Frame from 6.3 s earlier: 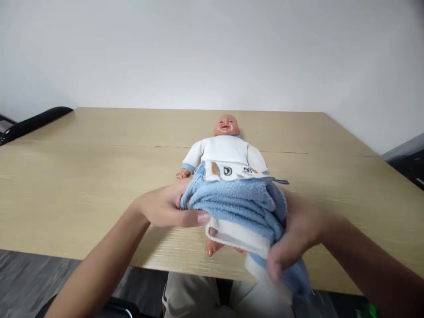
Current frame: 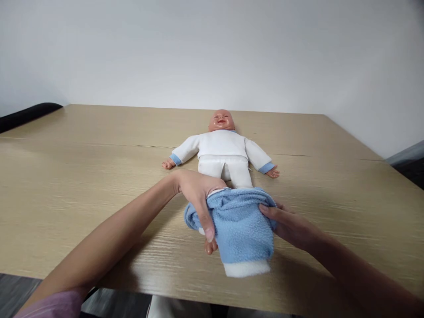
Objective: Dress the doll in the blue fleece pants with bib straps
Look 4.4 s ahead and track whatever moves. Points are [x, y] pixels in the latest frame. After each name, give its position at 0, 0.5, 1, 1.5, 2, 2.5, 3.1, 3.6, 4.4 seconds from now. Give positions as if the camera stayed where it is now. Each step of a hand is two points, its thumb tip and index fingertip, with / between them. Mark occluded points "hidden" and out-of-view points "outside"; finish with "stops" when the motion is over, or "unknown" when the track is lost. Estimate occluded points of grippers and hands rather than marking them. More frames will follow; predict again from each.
blue fleece pants with bib straps: [235, 223] [237, 218] [238, 216] [238, 208] [241, 204] [243, 209] [246, 224] [242, 235] [241, 230]
left hand: [199, 244]/[232, 233] [223, 228]/[230, 220] [219, 245]/[227, 241] [234, 222]/[243, 214] [239, 207]/[249, 196] [254, 214]/[262, 203] [252, 215]/[248, 198] [243, 236]/[250, 204] [243, 231]/[246, 200]
right hand: [257, 207]/[246, 209] [262, 220]/[237, 211] [269, 220]/[260, 226] [259, 208]/[250, 195] [259, 208]/[254, 197] [259, 202]/[259, 196] [259, 228]/[259, 209] [260, 248]/[265, 239] [262, 237]/[259, 223]

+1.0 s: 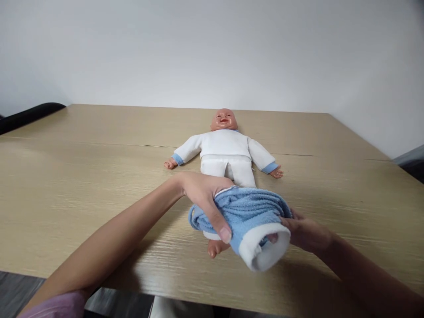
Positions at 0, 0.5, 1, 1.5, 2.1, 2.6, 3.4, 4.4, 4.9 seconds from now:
blue fleece pants with bib straps: [242, 217] [242, 209] [244, 205] [247, 210] [249, 225] [245, 237] [244, 231] [236, 225] [234, 216]
left hand: [223, 247]/[231, 243] [238, 223]/[247, 215] [242, 207]/[253, 196] [258, 216]/[266, 204] [256, 217]/[251, 198] [247, 237]/[253, 204] [247, 233]/[249, 201] [228, 231]/[240, 198] [226, 226]/[234, 206]
right hand: [274, 222]/[264, 227] [263, 209]/[253, 196] [263, 209]/[258, 198] [262, 203]/[262, 197] [263, 229]/[262, 210] [264, 250]/[268, 240] [266, 238]/[263, 224] [246, 232]/[262, 214] [258, 224]/[257, 211]

